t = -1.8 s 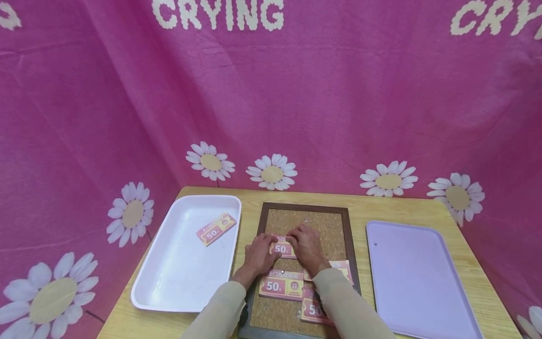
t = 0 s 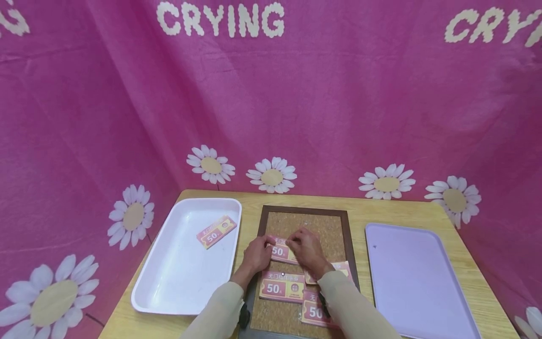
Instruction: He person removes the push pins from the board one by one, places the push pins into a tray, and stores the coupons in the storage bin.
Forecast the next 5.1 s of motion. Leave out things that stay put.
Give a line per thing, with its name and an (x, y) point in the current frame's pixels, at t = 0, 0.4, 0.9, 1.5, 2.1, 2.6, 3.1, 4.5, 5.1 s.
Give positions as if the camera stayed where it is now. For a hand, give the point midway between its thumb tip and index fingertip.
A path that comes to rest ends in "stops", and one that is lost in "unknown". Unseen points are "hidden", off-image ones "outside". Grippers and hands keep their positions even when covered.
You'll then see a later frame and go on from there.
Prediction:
pink and yellow coupon: (285, 250) (287, 249) (286, 245) (283, 236) (274, 229) (262, 225) (253, 221) (233, 228) (228, 231)
small metal push pin: (287, 241) (295, 236) (306, 227) (313, 226) (321, 226) (326, 226) (330, 227) (355, 233) (367, 237)
left hand: (277, 242) (275, 240) (274, 236) (269, 229) (260, 223) (249, 221) (240, 218) (221, 231) (216, 234)
right hand: (290, 239) (297, 234) (307, 226) (316, 224) (322, 224) (328, 225) (332, 225) (357, 230) (369, 234)

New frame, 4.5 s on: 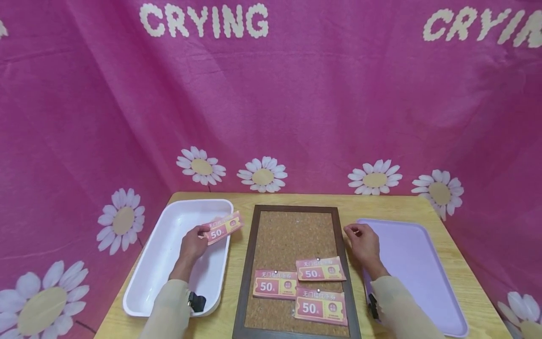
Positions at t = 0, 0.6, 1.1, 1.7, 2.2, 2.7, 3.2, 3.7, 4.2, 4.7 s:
pink and yellow coupon: (224, 228) (218, 230) (215, 232) (212, 235) stops
small metal push pin: (345, 229) (357, 232) (364, 236) (365, 239) (365, 238) hidden hidden hidden hidden hidden
left hand: (213, 232) (208, 235) (206, 238) (203, 241) (203, 235) (204, 218) (213, 213) (233, 215) (250, 218) unknown
right hand: (347, 226) (358, 230) (366, 232) (366, 235) (367, 235) (364, 230) (361, 223) (353, 224) (344, 230) (337, 242)

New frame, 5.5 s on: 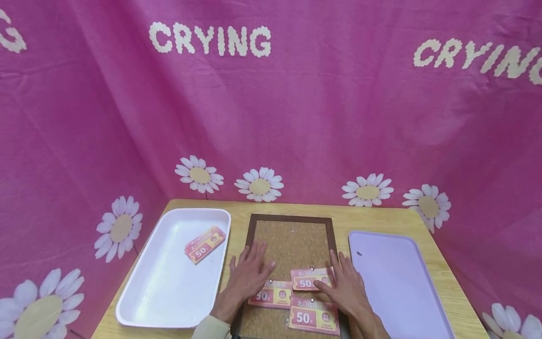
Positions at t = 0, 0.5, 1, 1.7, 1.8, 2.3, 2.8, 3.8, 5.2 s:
left hand: (272, 248) (277, 252) (283, 257) (286, 261) (287, 262) (295, 267) (303, 271) (305, 274) (304, 276)
right hand: (324, 261) (322, 264) (321, 266) (318, 264) (318, 264) stops

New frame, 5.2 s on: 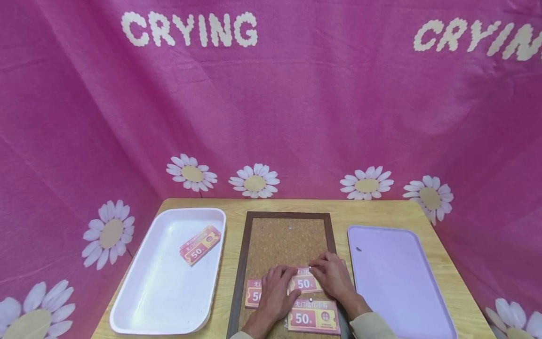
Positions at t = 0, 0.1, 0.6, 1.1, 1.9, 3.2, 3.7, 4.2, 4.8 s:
pink and yellow coupon: (310, 280) (310, 280) (310, 280) (310, 280) (310, 280) (310, 280) (310, 278) (306, 276) (299, 273)
small metal push pin: (309, 266) (309, 266) (310, 266) (309, 267) (309, 267) (310, 266) (312, 264) (313, 262) (321, 256)
left hand: (301, 275) (301, 275) (301, 275) (301, 275) (300, 275) (300, 274) (300, 273) (293, 268) (283, 265)
right hand: (312, 262) (311, 262) (311, 263) (311, 263) (311, 263) (311, 262) (313, 260) (315, 258) (322, 254)

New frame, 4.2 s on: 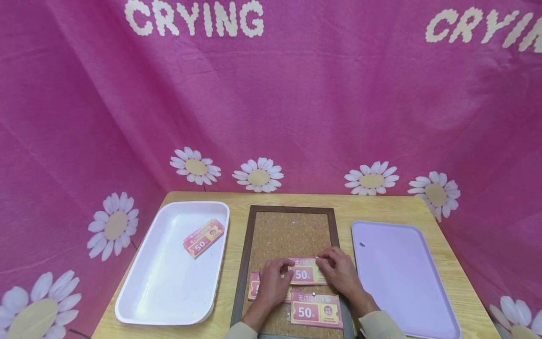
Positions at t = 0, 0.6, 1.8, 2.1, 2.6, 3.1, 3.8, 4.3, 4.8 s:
pink and yellow coupon: (310, 271) (303, 268) (267, 251) (259, 250) (256, 252) (256, 254) (255, 254) (250, 252) (237, 250)
small metal push pin: (317, 257) (325, 252) (348, 258) (352, 261) (346, 261) (346, 263) (346, 264) (354, 260) (362, 262)
left hand: (296, 263) (287, 260) (250, 249) (243, 248) (240, 252) (240, 254) (240, 254) (234, 253) (223, 252)
right hand: (319, 254) (326, 250) (348, 254) (353, 256) (350, 260) (347, 258) (347, 258) (355, 257) (362, 258)

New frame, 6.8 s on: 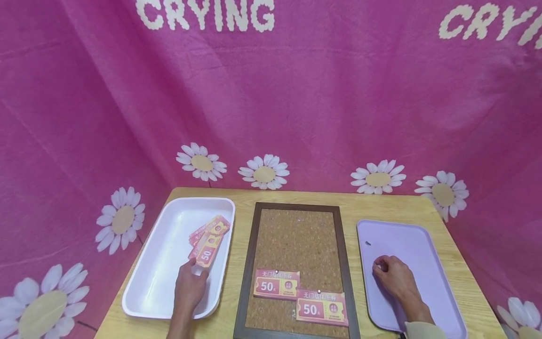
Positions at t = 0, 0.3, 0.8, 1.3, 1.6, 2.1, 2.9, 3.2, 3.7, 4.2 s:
left hand: (205, 260) (207, 260) (206, 250) (219, 243) (231, 244) (254, 247) (272, 258) (276, 262) (274, 267) (273, 269)
right hand: (374, 261) (374, 262) (374, 260) (370, 248) (362, 247) (348, 250) (325, 260) (319, 262) (311, 264) (302, 268)

